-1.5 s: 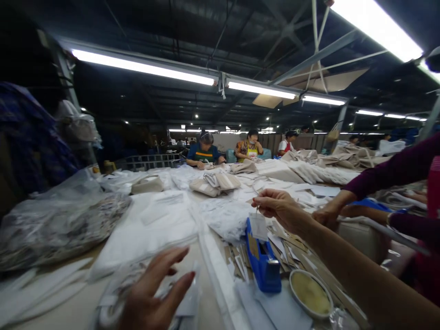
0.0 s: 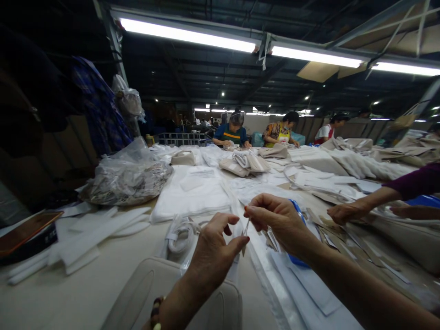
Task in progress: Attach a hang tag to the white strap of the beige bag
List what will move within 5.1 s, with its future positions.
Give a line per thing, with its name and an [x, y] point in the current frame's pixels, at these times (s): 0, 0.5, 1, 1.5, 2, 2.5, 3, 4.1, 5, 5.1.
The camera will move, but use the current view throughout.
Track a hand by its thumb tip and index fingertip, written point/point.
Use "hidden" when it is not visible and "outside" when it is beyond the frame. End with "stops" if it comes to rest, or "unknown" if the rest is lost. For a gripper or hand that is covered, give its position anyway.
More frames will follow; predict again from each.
small hang tag with string: [244, 248] [245, 272] [249, 277] [246, 265] [249, 263] [252, 261] hidden hidden hidden hidden
left hand: [244, 237]/[240, 223] [246, 234]/[250, 238] [248, 238]/[254, 243] [246, 239]/[254, 247] [245, 236]/[246, 241] [210, 221]/[210, 220] [214, 231]/[215, 234] [213, 232]/[214, 232] stops
right hand: [245, 208]/[250, 215] [243, 213]/[248, 220] [247, 216]/[252, 222] [250, 220]/[255, 226] [245, 245]/[243, 248] [248, 224]/[251, 233] [227, 221]/[228, 222] [229, 233]/[225, 233] [224, 215]/[219, 219] [225, 213]/[219, 217]

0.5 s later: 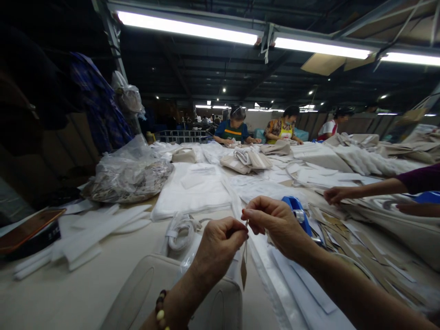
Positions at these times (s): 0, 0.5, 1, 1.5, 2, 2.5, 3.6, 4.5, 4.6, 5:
small hang tag with string: [244, 271] [249, 276] [246, 264] [249, 262] [252, 260] hidden hidden hidden hidden [226, 225]
left hand: [246, 232]/[251, 237] [248, 236]/[254, 242] [246, 237]/[255, 245] [245, 235]/[245, 239] [210, 218]/[210, 218] [214, 228]/[216, 231] [213, 229]/[215, 229] [213, 225]/[213, 226] [215, 226]/[214, 228] [214, 226]/[212, 232]
right hand: [242, 211]/[248, 218] [247, 214]/[252, 220] [250, 218]/[255, 225] [245, 243]/[242, 246] [249, 221]/[251, 230] [228, 218]/[229, 219] [229, 230]/[226, 230] [225, 212]/[219, 217] [226, 210]/[219, 214] [220, 224]/[216, 221]

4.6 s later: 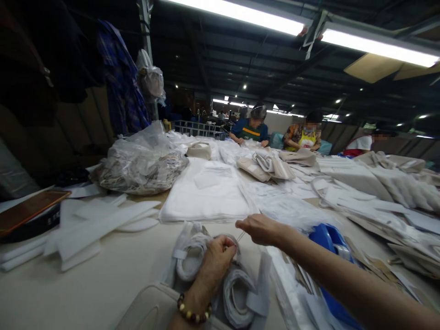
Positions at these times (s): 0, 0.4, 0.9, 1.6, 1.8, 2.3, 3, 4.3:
small hang tag with string: hidden [252, 253] [239, 262] [242, 263] [244, 267] [245, 265] hidden hidden
left hand: [235, 248]/[233, 250] [234, 249]/[232, 256] [230, 247]/[229, 254] [241, 283]/[242, 271] [247, 288]/[247, 267] [248, 290]/[243, 285] [233, 259]/[229, 258] [225, 304]/[226, 271]
right hand: [250, 230]/[240, 232] [246, 250]/[240, 244] [239, 262]/[241, 259] [237, 256]/[241, 255] [234, 251]/[239, 254] [235, 253]/[239, 258] [241, 233]/[243, 242] [241, 235]/[240, 241]

